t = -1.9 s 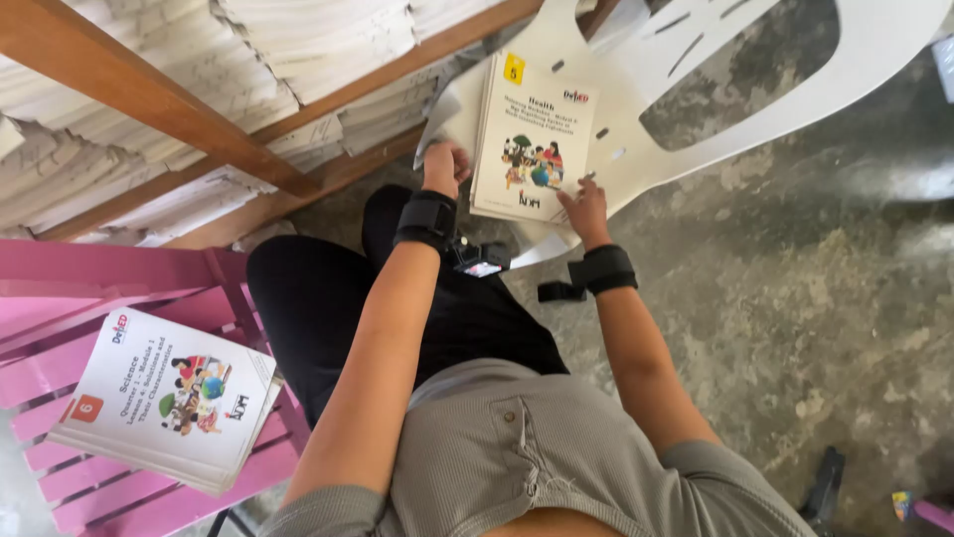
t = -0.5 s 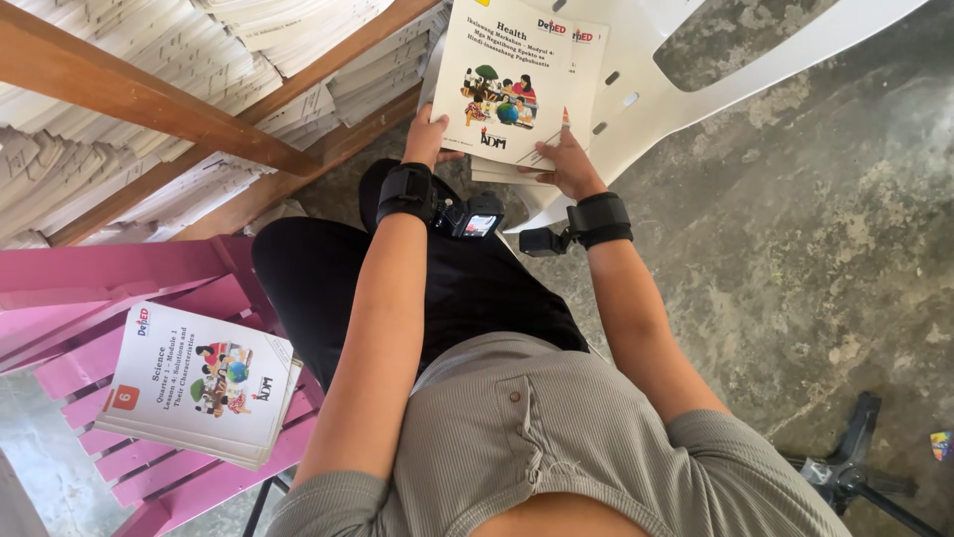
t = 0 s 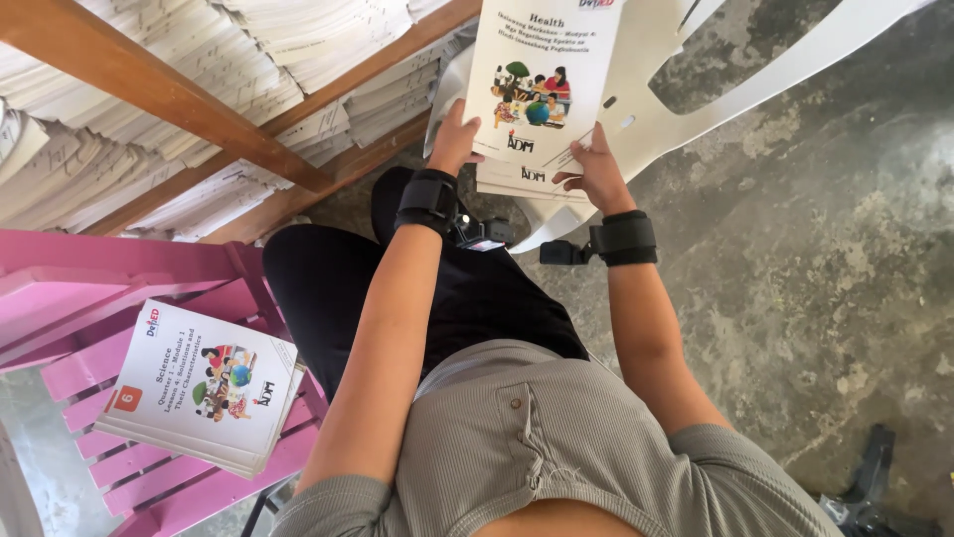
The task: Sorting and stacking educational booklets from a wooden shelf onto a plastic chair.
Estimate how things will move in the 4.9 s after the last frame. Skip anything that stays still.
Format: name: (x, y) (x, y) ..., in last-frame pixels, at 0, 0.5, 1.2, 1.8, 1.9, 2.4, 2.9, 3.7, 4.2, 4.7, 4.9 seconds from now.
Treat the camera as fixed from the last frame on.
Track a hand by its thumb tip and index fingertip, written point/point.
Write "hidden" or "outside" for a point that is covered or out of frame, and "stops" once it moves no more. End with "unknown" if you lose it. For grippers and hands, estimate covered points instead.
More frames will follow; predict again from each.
Health booklet: (540, 72) (615, 50) outside outside outside hidden hidden hidden hidden hidden hidden
MAPEH (Arts) booklet: (522, 175) (522, 175) (522, 175) (522, 175) (522, 175) (522, 175) (522, 175) (522, 175) (561, 152) (564, 154) (559, 166)
left hand: (477, 116)/(462, 100) (531, 121)/(524, 82) (599, 45)/outside (567, 20)/outside outside outside outside outside (488, 138)/(466, 130) (477, 165)/(472, 161) (483, 168)/(483, 164)
right hand: (575, 139)/(596, 116) (618, 136)/(646, 110) (712, 62)/(767, 10) outside outside outside outside outside (531, 214)/(524, 175) (535, 229)/(524, 193) (533, 236)/(522, 217)

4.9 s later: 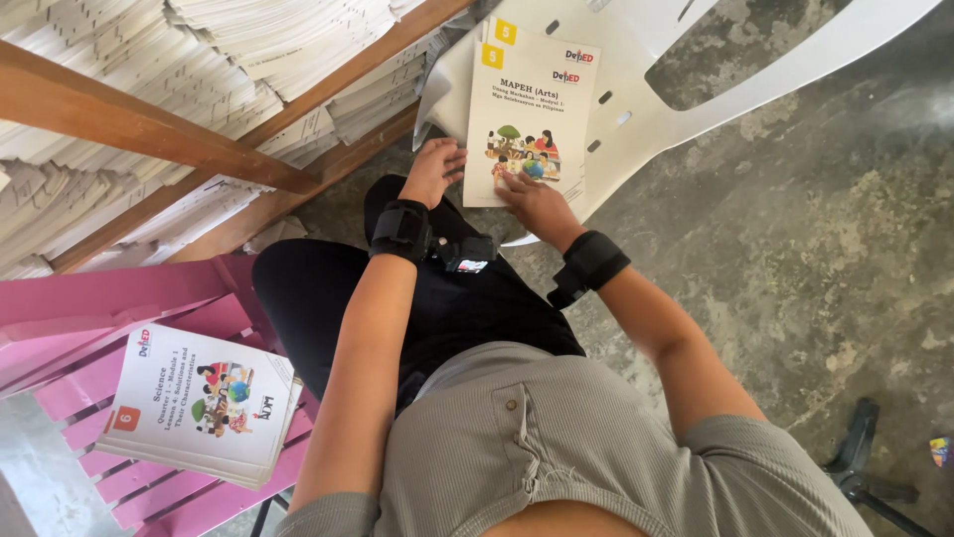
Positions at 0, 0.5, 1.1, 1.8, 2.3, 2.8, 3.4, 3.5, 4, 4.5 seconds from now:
MAPEH (Arts) booklet: (526, 134) (496, 128) (494, 125) (517, 106) outside outside outside outside outside outside
left hand: (453, 145)/(454, 142) (449, 149)/(441, 144) (442, 151)/(436, 137) (463, 138)/(455, 115) (542, 59)/outside outside outside outside outside outside
right hand: (508, 209)/(495, 191) (475, 197)/(464, 185) (561, 166)/(552, 162) (561, 167)/(576, 136) (618, 83)/(670, 31) outside outside outside outside outside

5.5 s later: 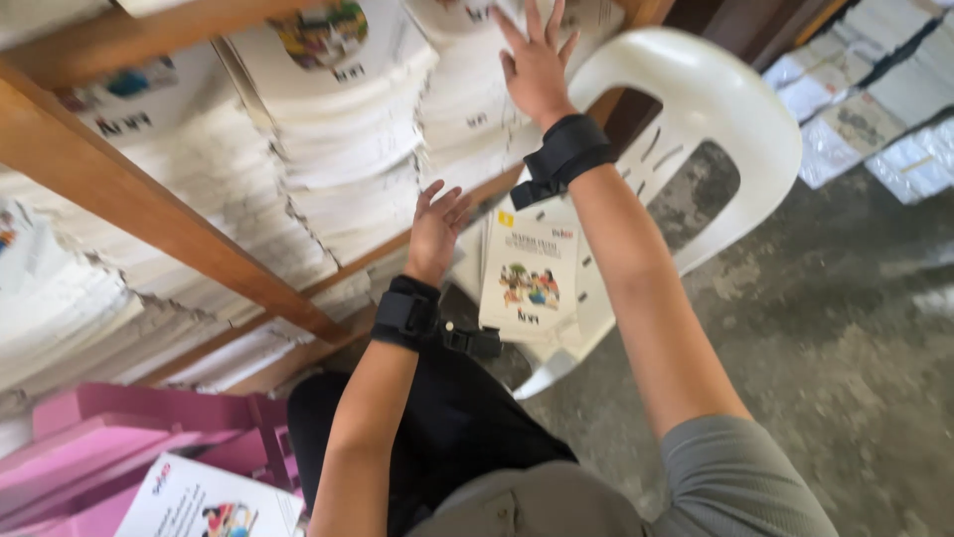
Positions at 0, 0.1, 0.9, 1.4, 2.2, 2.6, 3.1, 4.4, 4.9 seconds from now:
MAPEH (Arts) booklet: (531, 274) (531, 274) (519, 273) (511, 274) (508, 269) (507, 269) (507, 270) (491, 243) (498, 222)
left hand: (449, 197)/(443, 182) (452, 233)/(447, 220) (462, 300)/(461, 293) (468, 295)/(466, 290) (465, 296)/(464, 290) (468, 298)/(466, 291) (468, 300)/(467, 293) (462, 286)/(465, 272) (483, 273)/(471, 251)
right hand: (509, 55)/(493, 15) (517, 103)/(505, 67) (529, 341)/(513, 311) (535, 329)/(511, 324) (564, 312)/(566, 295) (552, 318)/(553, 290) (548, 318)/(542, 296) (541, 295)/(548, 260) (560, 277)/(572, 242)

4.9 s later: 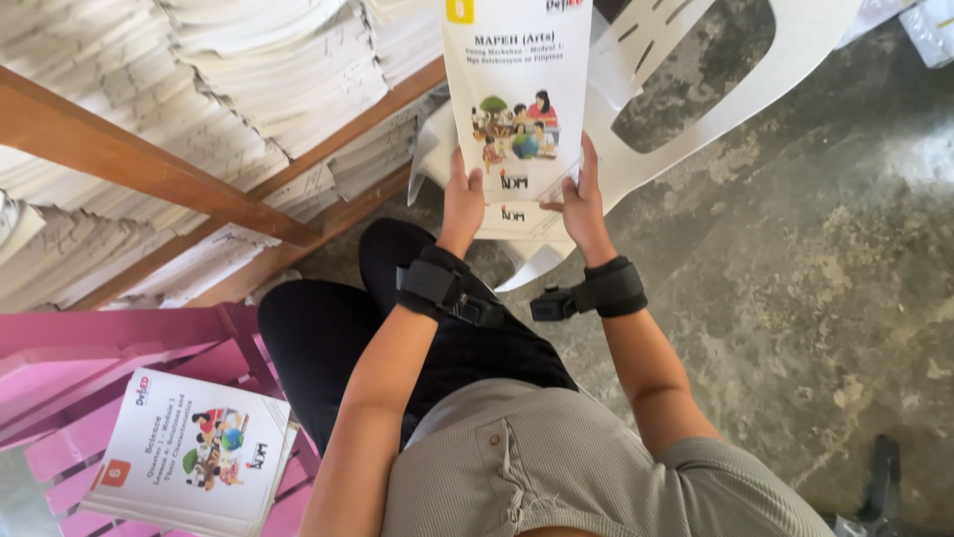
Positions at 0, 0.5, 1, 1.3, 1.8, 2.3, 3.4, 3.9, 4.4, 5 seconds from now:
MAPEH (Arts) booklet: (517, 98) (609, 52) outside outside outside outside hidden hidden hidden hidden
MAPEH (Arts) booklet: (516, 219) (516, 219) (516, 219) (516, 219) (516, 219) (516, 219) (516, 219) (516, 219) (497, 151) (498, 157)
left hand: (480, 170)/(465, 142) (529, 157)/(526, 104) (496, 43)/outside (490, 1)/outside outside outside (417, 143)/(421, 146) (430, 193)/(441, 193) (455, 196)/(454, 196) (458, 202)/(463, 201)
right hand: (572, 176)/(591, 132) (609, 165)/(651, 121) (609, 38)/outside outside outside outside (516, 125)/(511, 60) (554, 214)/(559, 192) (533, 207)/(565, 192) (524, 216)/(544, 192)

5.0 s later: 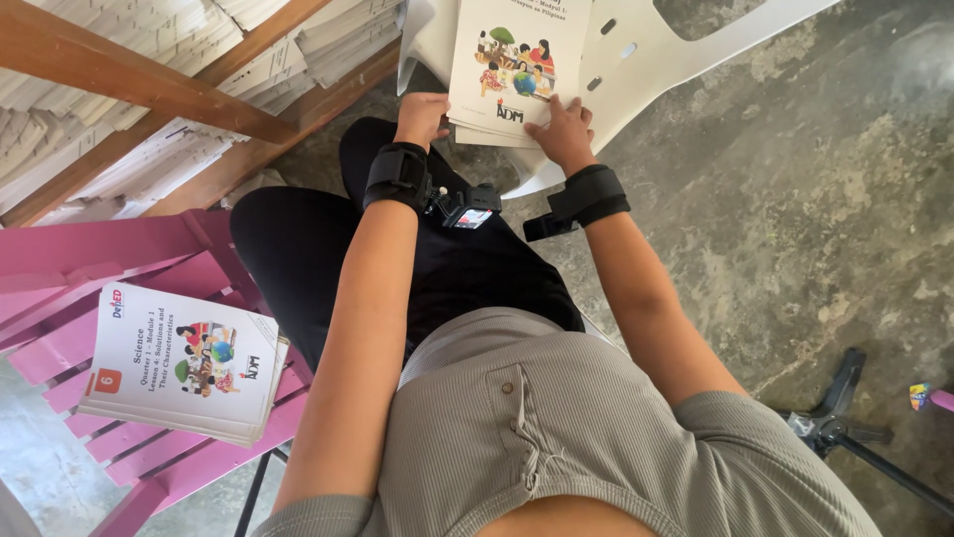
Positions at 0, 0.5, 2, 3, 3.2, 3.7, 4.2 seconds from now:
MAPEH (Arts) booklet: (517, 52) (515, 63) (539, 49) outside hidden outside hidden
left hand: (446, 103)/(453, 102) (449, 108)/(444, 108) (444, 106)/(448, 93) outside outside outside outside
right hand: (528, 127)/(555, 96) (524, 148)/(542, 109) (546, 123)/(548, 101) outside outside outside outside

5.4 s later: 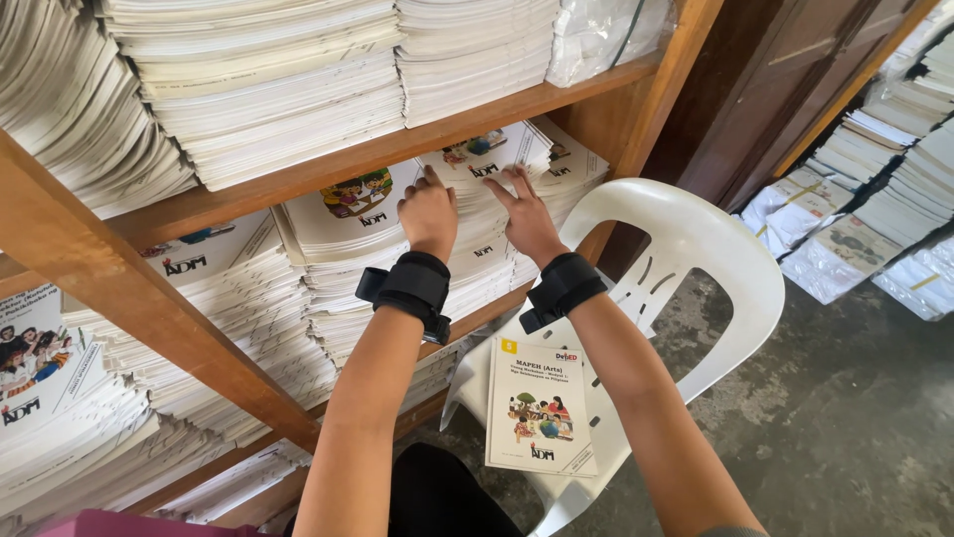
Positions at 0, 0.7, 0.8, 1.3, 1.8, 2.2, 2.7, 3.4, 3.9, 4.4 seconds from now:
MAPEH (Arts) booklet: (540, 407) (540, 407) (540, 407) (540, 407) (520, 394) (515, 395) (511, 395) (525, 377) (530, 371) (523, 356)
left hand: (449, 193)/(429, 172) (455, 212)/(432, 181) (487, 256)/(485, 237) (473, 391)/(478, 385) (476, 413)/(476, 409) (481, 423)/(477, 414) (476, 426)/(475, 412) (474, 407)/(478, 395) stops
right hand: (516, 212)/(481, 178) (527, 265)/(498, 225) (529, 314)/(507, 273) (565, 453)/(561, 419) (549, 449)/(549, 431) (546, 458)/(538, 439) (562, 432)/(557, 416) (563, 415)/(567, 395) (560, 408)/(564, 394) (560, 409)/(569, 386)

